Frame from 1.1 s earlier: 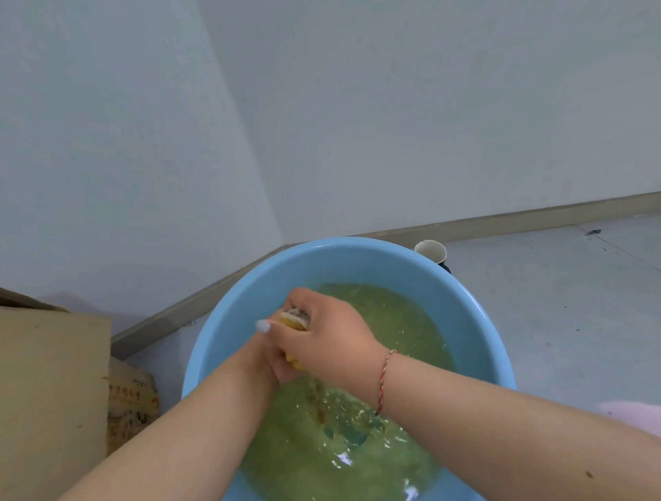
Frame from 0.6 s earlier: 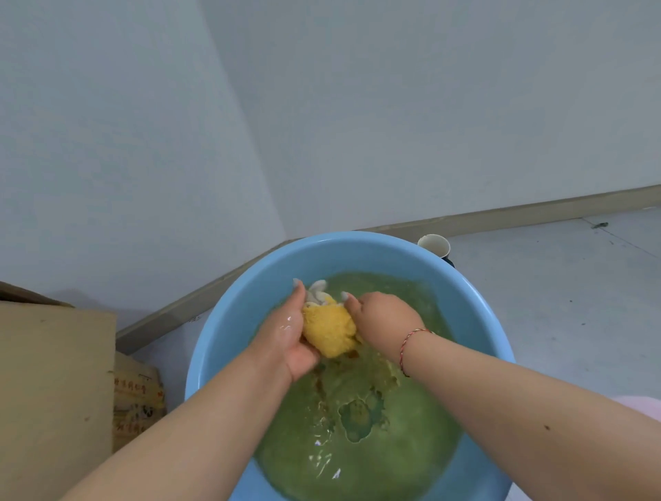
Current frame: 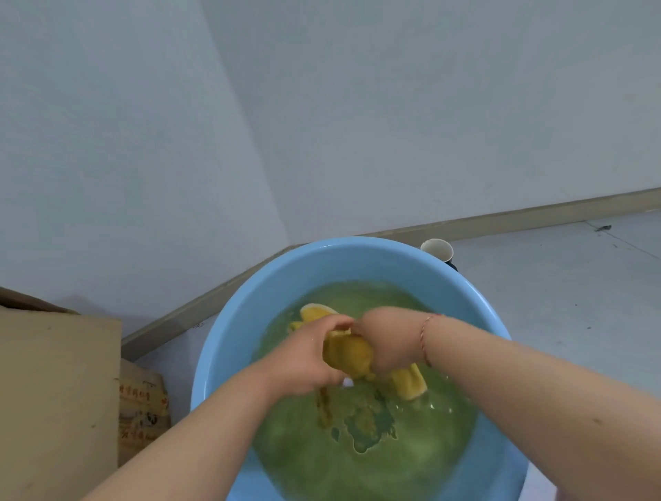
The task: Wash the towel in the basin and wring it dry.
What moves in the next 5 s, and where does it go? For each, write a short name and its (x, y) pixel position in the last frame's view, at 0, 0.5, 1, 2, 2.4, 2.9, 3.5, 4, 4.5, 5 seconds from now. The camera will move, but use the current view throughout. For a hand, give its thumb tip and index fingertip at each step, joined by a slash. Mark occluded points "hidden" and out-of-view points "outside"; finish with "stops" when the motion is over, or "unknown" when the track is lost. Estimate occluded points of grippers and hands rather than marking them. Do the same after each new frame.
small yellow towel: (351, 351) (345, 310) (355, 299) (341, 331) (367, 307) (350, 339) (339, 298) (344, 295) (350, 322) (332, 287)
left hand: (357, 382)/(358, 324) (333, 280)/(338, 270) (305, 322)/(324, 255) (355, 352)/(350, 342) (321, 322)/(329, 250) (329, 343)/(333, 343) (314, 278)/(316, 290) (363, 225)/(321, 237) (346, 292)/(339, 283) (321, 261)/(328, 280)
right hand: (374, 363)/(364, 347) (347, 299)/(341, 289) (341, 321)/(352, 313) (362, 329)/(347, 308) (349, 320)/(355, 331) (361, 332)/(359, 326) (328, 318)/(344, 315) (328, 299)/(324, 316) (336, 339)/(344, 345) (335, 312)/(349, 280)

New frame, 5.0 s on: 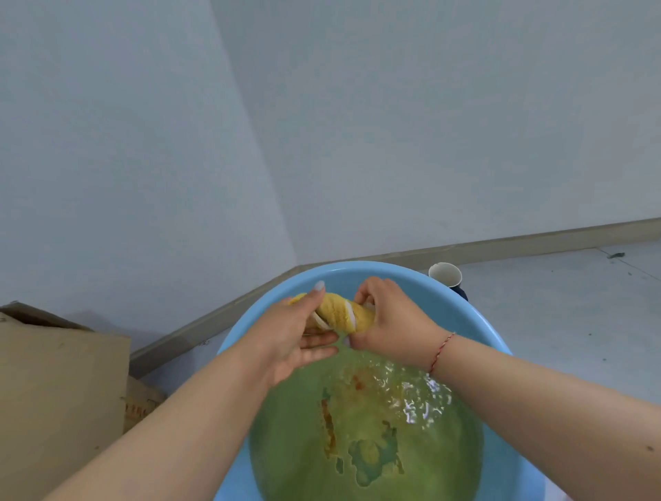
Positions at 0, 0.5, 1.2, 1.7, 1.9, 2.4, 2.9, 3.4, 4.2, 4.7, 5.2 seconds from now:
small yellow towel: (339, 313) (332, 302) (333, 313) (340, 315) (331, 313) (352, 319) (356, 321) (358, 299) (445, 277) (464, 330) (472, 337)
left hand: (328, 287)/(335, 306) (306, 273)/(317, 290) (332, 270)/(338, 274) (314, 272)/(324, 278) (331, 264)/(329, 272) (344, 276)/(347, 287) (326, 265)/(301, 252) (319, 283)/(327, 280) (406, 265)/(401, 227) (436, 294)/(462, 279) (460, 296)/(480, 288)
right hand: (342, 339)/(356, 307) (359, 262)/(337, 279) (334, 268)/(343, 272) (350, 266)/(352, 263) (348, 270)/(357, 271) (359, 254)/(332, 268) (368, 246)/(379, 244) (375, 281)/(381, 267) (472, 272)/(477, 261) (490, 347)/(513, 348) (487, 323)/(494, 326)

